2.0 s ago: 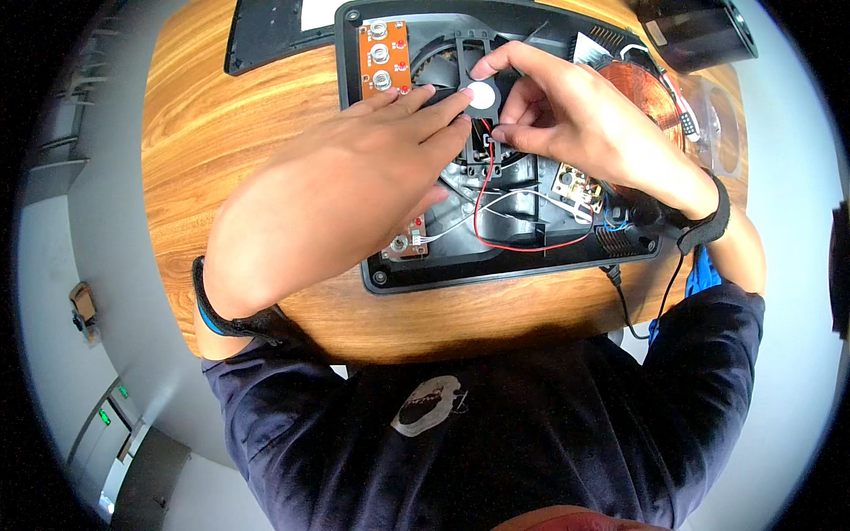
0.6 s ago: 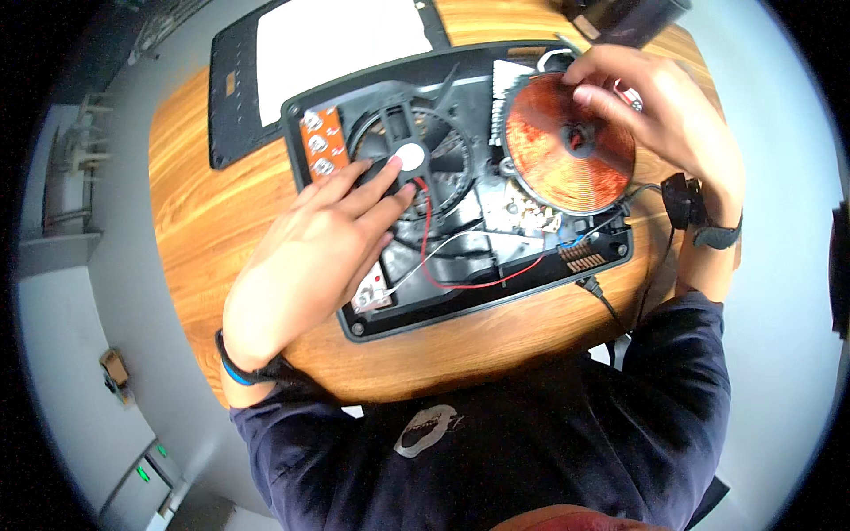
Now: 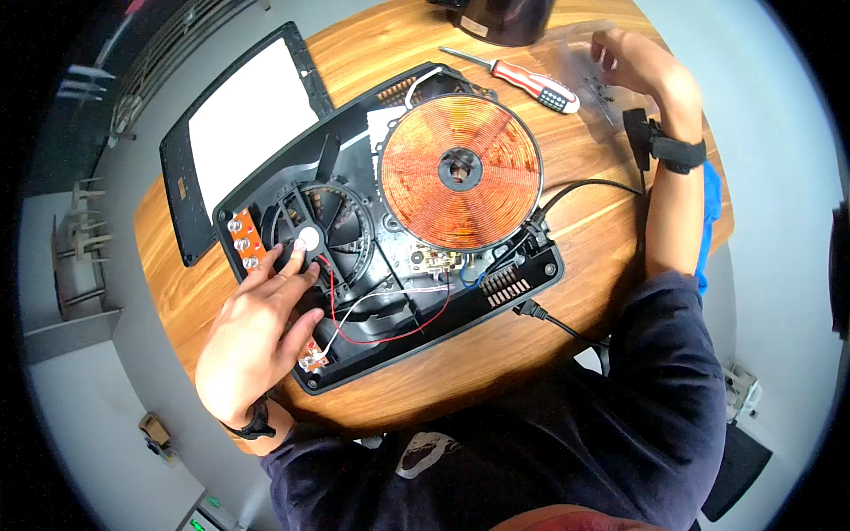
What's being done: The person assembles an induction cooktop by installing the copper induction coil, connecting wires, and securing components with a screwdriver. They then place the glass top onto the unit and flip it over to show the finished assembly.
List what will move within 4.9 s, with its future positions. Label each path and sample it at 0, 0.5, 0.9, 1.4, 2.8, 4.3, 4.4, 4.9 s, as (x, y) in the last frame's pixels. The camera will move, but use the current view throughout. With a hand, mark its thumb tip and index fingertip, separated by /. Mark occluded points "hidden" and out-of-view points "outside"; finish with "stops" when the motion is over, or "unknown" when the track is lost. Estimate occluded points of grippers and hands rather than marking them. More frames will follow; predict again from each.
right hand: (605, 67)/(598, 51) (581, 85)/(572, 75) (599, 75)/(598, 73) (602, 74)/(601, 66) (594, 87)/(598, 77) (596, 102)/(593, 89) (599, 100)/(596, 88) (599, 91)/(599, 85)

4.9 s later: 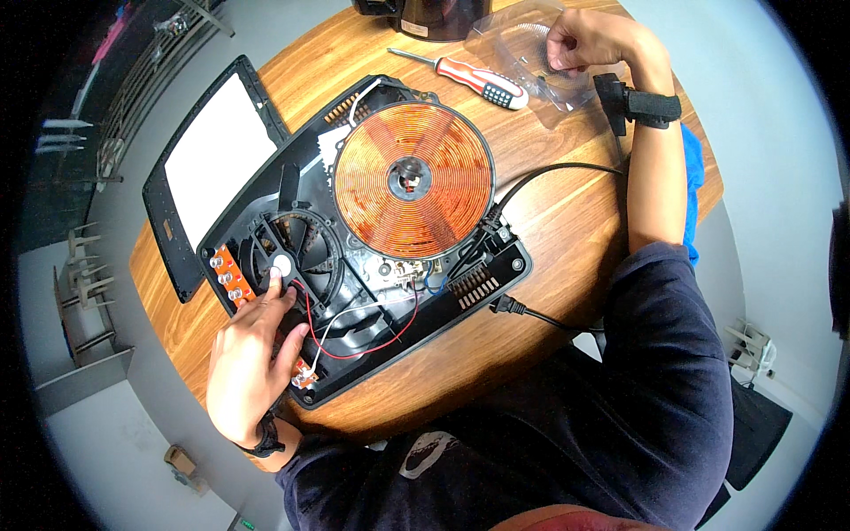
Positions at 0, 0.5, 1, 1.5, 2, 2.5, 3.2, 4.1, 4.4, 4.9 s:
red and white screwdriver: (470, 77) (470, 77) (470, 77) (470, 77) (470, 77) (470, 77) (470, 77) (470, 77) (470, 77) (461, 61)
small metal screw: hidden hidden hidden hidden hidden (526, 58) hidden (336, 313) (291, 285) (271, 273)
left hand: (297, 332)/(286, 295) (296, 334)/(286, 295) (297, 335)/(286, 295) (298, 338)/(287, 297) (297, 335)/(287, 295) (298, 337)/(288, 297) (298, 327)/(285, 292) (328, 309)/(317, 296) (284, 299)/(274, 298) (270, 284)/(254, 276)
right hand: (558, 68)/(558, 61) (563, 81)/(559, 68) (567, 76)/(559, 63) (572, 77)/(570, 62) (566, 60)/(560, 56) (537, 59)/(529, 53) (484, 32)/(482, 20) (348, 322)/(327, 294) (366, 100)/(378, 82) (482, 64)/(471, 40)

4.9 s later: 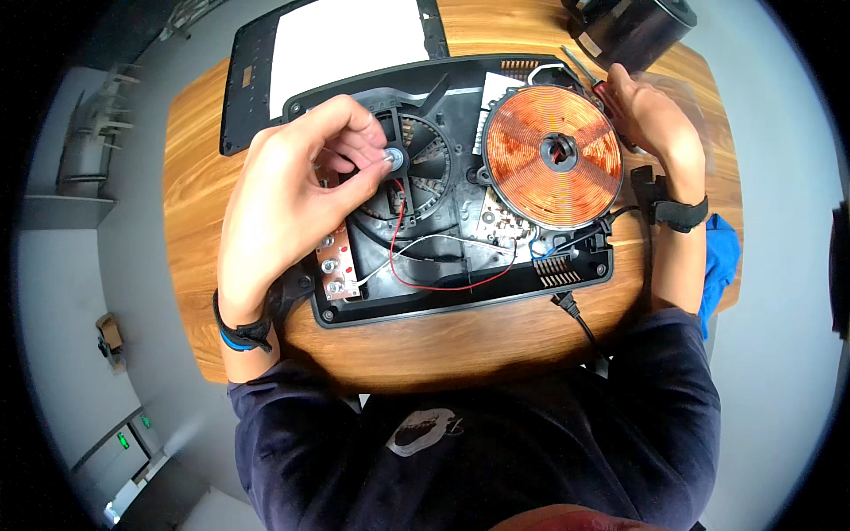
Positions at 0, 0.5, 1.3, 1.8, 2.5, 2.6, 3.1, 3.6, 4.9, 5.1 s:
red and white screwdriver: (602, 92) (609, 59) (527, 139) (525, 139) (521, 138) (521, 138) (516, 142) (526, 127) (445, 66) (426, 69)
small metal screw: (390, 157) (388, 153) (397, 151) (398, 154) (394, 152) (395, 152) (398, 164) (407, 139) (379, 107) (369, 111)
left hand: (379, 167)/(370, 149) (377, 162)/(381, 140) (386, 162)/(382, 134) (391, 164)/(381, 143) (388, 161)/(391, 114) (387, 161)/(391, 113) (385, 170)/(381, 125) (371, 171)/(363, 129) (410, 220)/(415, 171) unknown
right hand: (617, 104)/(619, 81) (614, 73)/(614, 46) (550, 161)/(544, 120) (549, 163)/(541, 120) (542, 158)/(535, 123) (542, 159)/(534, 123) (539, 160)/(515, 116) (551, 147)/(536, 107) (479, 66)/(458, 45) (466, 63)/(439, 38)

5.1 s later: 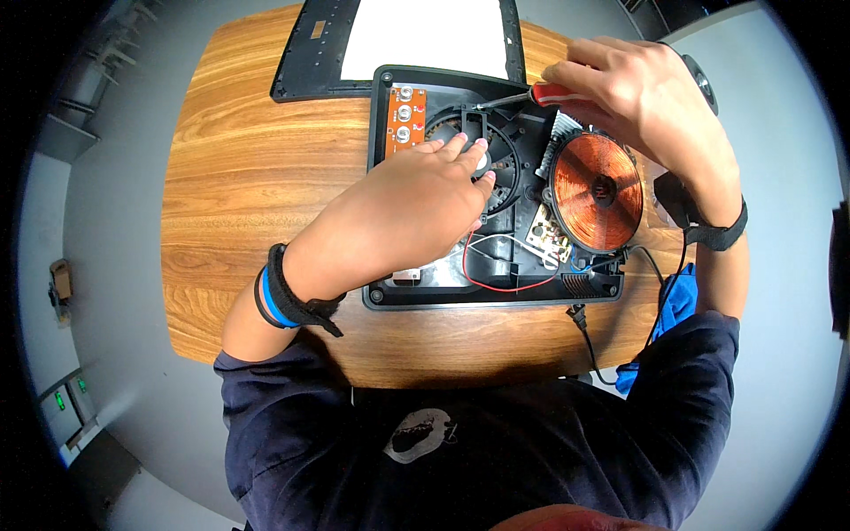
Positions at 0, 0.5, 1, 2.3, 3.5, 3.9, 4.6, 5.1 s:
red and white screwdriver: (547, 94) (512, 75) (502, 70) (500, 76) (515, 89) (514, 90) (640, 84) (669, 183)
right hand: (571, 101)/(562, 74) (544, 73)/(539, 43) (545, 71)/(546, 28) (537, 37)/(542, 25) (535, 79)/(546, 42) (556, 90)/(558, 56) (651, 91)/(663, 76) (657, 194)/(668, 181)

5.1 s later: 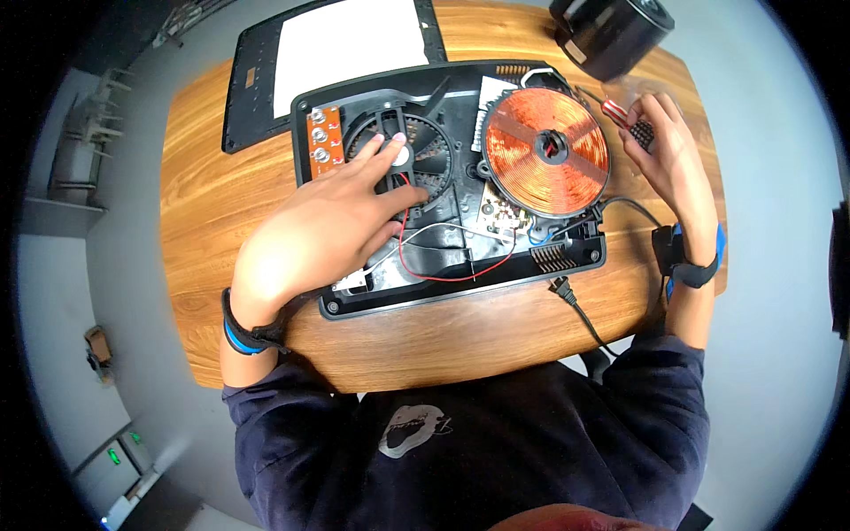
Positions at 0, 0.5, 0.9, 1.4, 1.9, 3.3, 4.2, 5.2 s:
red and white screwdriver: (620, 117) (633, 174) (633, 174) hidden hidden hidden hidden hidden
copper induction coil: (549, 151) (550, 151) (546, 150) (541, 149) (546, 133) (531, 148) (540, 136) (529, 140)
round black sensor cap: hidden hidden (585, 143) (585, 143) (585, 143) (560, 127) (562, 127) (558, 134)
left hand: (387, 225)/(417, 191) (404, 201)/(446, 160) (480, 165)/(516, 92) (484, 144)/(513, 75) (482, 105)/(505, 58) (453, 104)/(472, 74) (504, 134)/(525, 92) (497, 170)/(519, 111)
right hand: (629, 136)/(636, 119) (597, 126)/(600, 105) (572, 138)/(573, 90) (573, 120)/(564, 87) (583, 103)/(571, 69) (585, 190)/(554, 100) (584, 193)/(566, 92) (569, 198)/(555, 95)

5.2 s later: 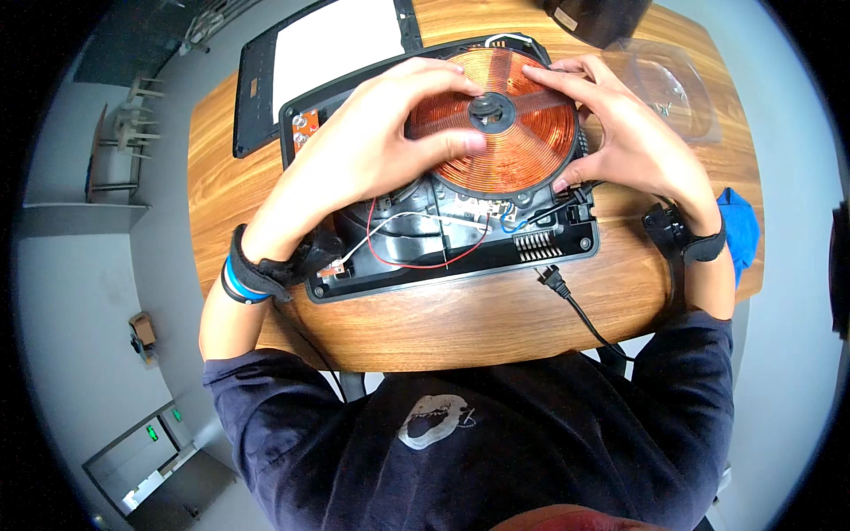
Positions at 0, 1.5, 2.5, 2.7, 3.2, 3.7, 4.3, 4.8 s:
copper induction coil: (494, 119) (493, 132) (490, 132) (488, 134) (486, 134) (485, 135) (482, 124) (480, 130)
round black sensor cap: (489, 109) (491, 128) (489, 127) (489, 128) (486, 130) (484, 131) (479, 119) (476, 124)
left hand: (462, 154)/(479, 90) (475, 130)/(469, 113) (464, 129)/(465, 100) (432, 137)/(429, 96) (409, 175)/(402, 109) (413, 183)/(409, 103) (401, 157)/(413, 85) (400, 148)/(406, 99)
right hand: (559, 178)/(524, 67) (550, 181)/(518, 81) (554, 180)/(519, 85) (561, 172)/(526, 86) (575, 152)/(550, 80) (565, 170)/(541, 79) (555, 167)/(540, 71) (553, 182)/(544, 79)

